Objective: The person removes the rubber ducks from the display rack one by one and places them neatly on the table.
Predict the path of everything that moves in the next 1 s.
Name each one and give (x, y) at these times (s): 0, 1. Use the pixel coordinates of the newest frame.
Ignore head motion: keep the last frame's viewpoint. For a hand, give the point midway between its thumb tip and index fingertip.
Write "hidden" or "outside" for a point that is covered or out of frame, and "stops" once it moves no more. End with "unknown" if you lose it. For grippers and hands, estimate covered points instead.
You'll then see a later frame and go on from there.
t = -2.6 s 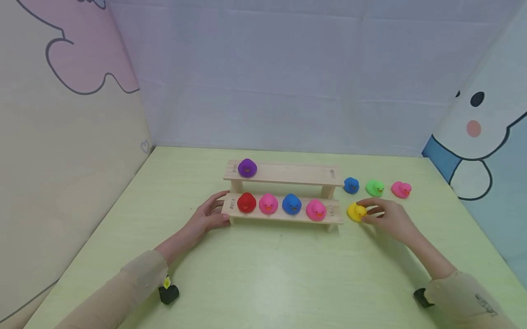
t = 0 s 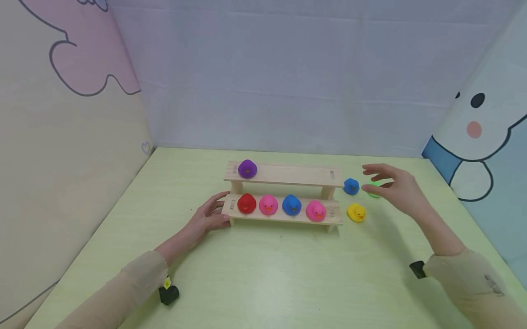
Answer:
right hand: (361, 176) (296, 151)

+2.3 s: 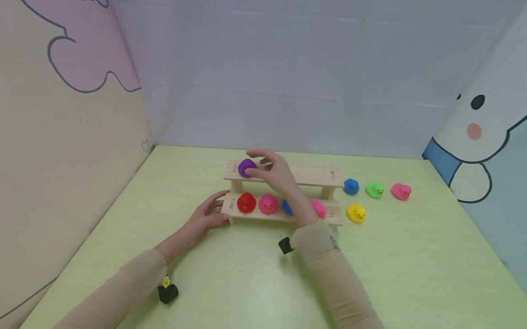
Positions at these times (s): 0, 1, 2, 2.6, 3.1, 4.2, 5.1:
purple rubber duck: (247, 168) (247, 168) (248, 168) (247, 168) (256, 168) (337, 185) (374, 202)
right hand: (246, 162) (245, 166) (245, 165) (245, 164) (256, 165) (340, 185) (377, 201)

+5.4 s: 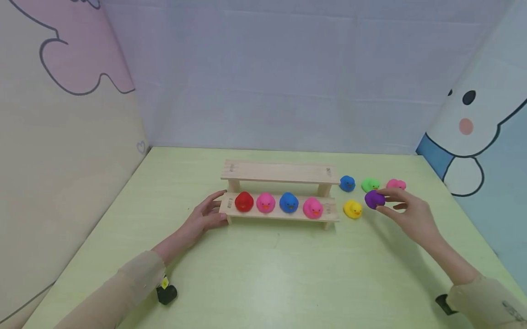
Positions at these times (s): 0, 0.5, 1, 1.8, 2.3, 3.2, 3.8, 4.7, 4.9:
purple rubber duck: (375, 199) (380, 204) (376, 209) stops
right hand: (376, 199) (381, 202) (378, 209) (377, 208) (377, 208) (378, 209) (379, 205) (348, 196) (339, 197)

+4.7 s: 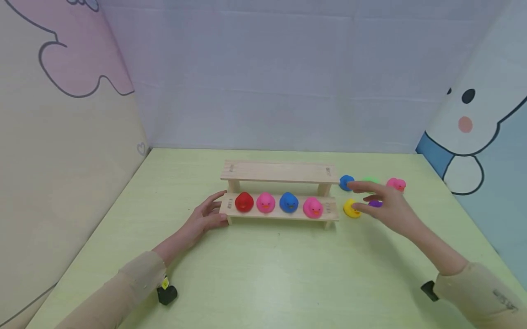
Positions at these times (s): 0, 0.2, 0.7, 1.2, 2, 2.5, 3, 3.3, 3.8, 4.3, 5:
pink rubber duck: (313, 207) (313, 207) (313, 207) (312, 208) (312, 208) (313, 209) (312, 208) (313, 208) (315, 209) (346, 201) (390, 192)
right hand: (348, 195) (339, 197) (320, 200) (312, 205) (311, 207) (311, 208) (312, 207) (312, 207) (315, 207) (345, 203) (391, 192)

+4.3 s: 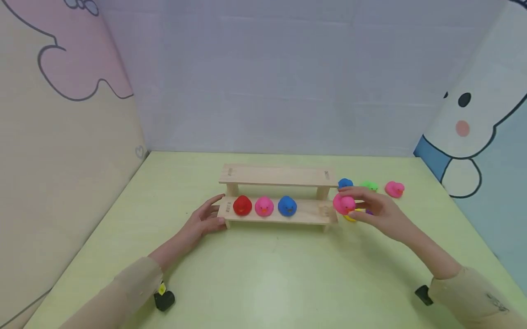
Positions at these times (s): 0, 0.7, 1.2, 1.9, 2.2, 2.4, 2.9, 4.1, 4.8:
pink rubber duck: (344, 204) (391, 196) (403, 206) (404, 212) stops
right hand: (343, 206) (389, 195) (403, 204) (402, 209) stops

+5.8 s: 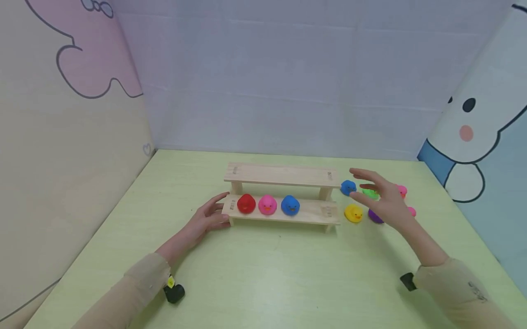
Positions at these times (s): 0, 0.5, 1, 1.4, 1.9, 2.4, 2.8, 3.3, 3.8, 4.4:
blue rubber duck: (290, 206) (290, 206) (290, 206) (290, 205) (290, 205) (289, 205) (289, 205) (289, 205) (289, 205) (318, 209)
right hand: (349, 181) (305, 190) (288, 201) (288, 204) (287, 204) (287, 204) (287, 204) (287, 204) (287, 203) (318, 208)

